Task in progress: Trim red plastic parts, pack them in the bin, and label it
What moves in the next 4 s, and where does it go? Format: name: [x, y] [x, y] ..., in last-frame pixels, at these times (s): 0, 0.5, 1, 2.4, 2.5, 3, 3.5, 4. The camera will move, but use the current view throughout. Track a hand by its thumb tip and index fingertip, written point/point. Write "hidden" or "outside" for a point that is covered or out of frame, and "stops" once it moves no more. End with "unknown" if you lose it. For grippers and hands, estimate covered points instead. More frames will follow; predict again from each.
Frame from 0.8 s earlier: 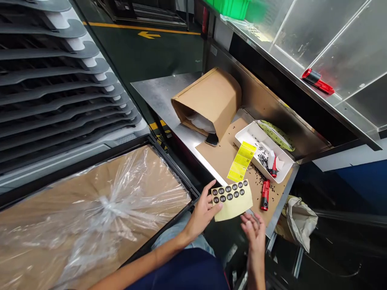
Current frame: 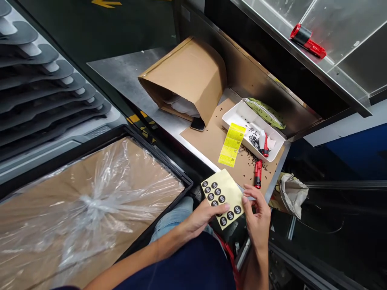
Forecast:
sheet of round black stickers: [223, 198] [209, 188] [204, 194] [190, 197] [186, 197] [182, 194] stops
round black sticker: [238, 209] [229, 204] [223, 204] [218, 172] [228, 160] [232, 156] [220, 160] [217, 160]
left hand: [232, 206]/[235, 195] [224, 200]/[226, 192] [217, 202]/[217, 200] [196, 194]/[195, 194] [193, 192]/[194, 193] [192, 186]/[191, 187] [189, 188]/[190, 190] [190, 189]/[190, 190]
right hand: [242, 198]/[240, 193] [226, 204]/[228, 199] [222, 203]/[222, 207] [223, 170]/[224, 176] [233, 159]/[234, 162] [235, 154]/[236, 158] [223, 157]/[224, 161] [223, 158]/[225, 158]

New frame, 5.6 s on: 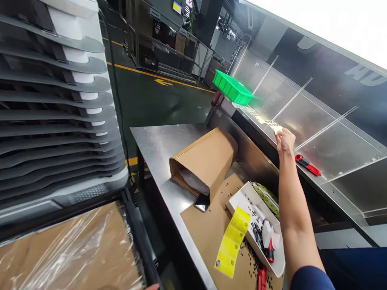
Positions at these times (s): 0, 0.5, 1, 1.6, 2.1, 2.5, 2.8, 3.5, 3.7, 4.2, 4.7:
yellow label strip: [233, 242] [233, 242] [240, 235] outside outside outside outside outside outside outside [213, 241]
round black sticker: [218, 263] [218, 263] [223, 254] outside outside outside outside outside outside outside [187, 256]
right hand: [278, 128]/[280, 125] [272, 165]/[273, 166] [251, 222]/[248, 223] [241, 287]/[236, 265] outside outside outside outside outside outside/[209, 289] [216, 228]/[215, 217]

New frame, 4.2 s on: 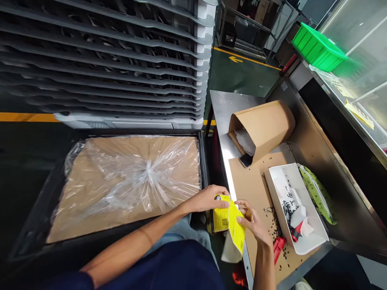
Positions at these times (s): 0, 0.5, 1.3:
yellow label strip: [230, 220] [243, 190] [242, 192]
round black sticker: [218, 198] [223, 188] hidden
left hand: [231, 208]/[231, 201] [234, 190]/[225, 191] [226, 186]/[225, 194]
right hand: [238, 217]/[235, 205] [248, 180]/[250, 174] [243, 175]/[252, 173]

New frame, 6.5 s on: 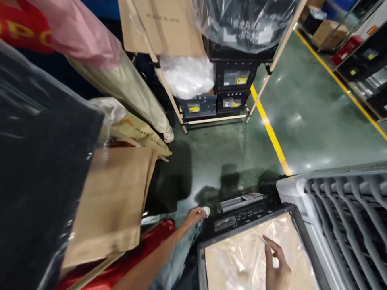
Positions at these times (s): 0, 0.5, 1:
left hand: [211, 207]/[205, 215] [224, 219]/[220, 222] [224, 219]/[220, 222]
right hand: [267, 246]/[266, 242] [231, 217]/[227, 222] [228, 228]/[227, 229]

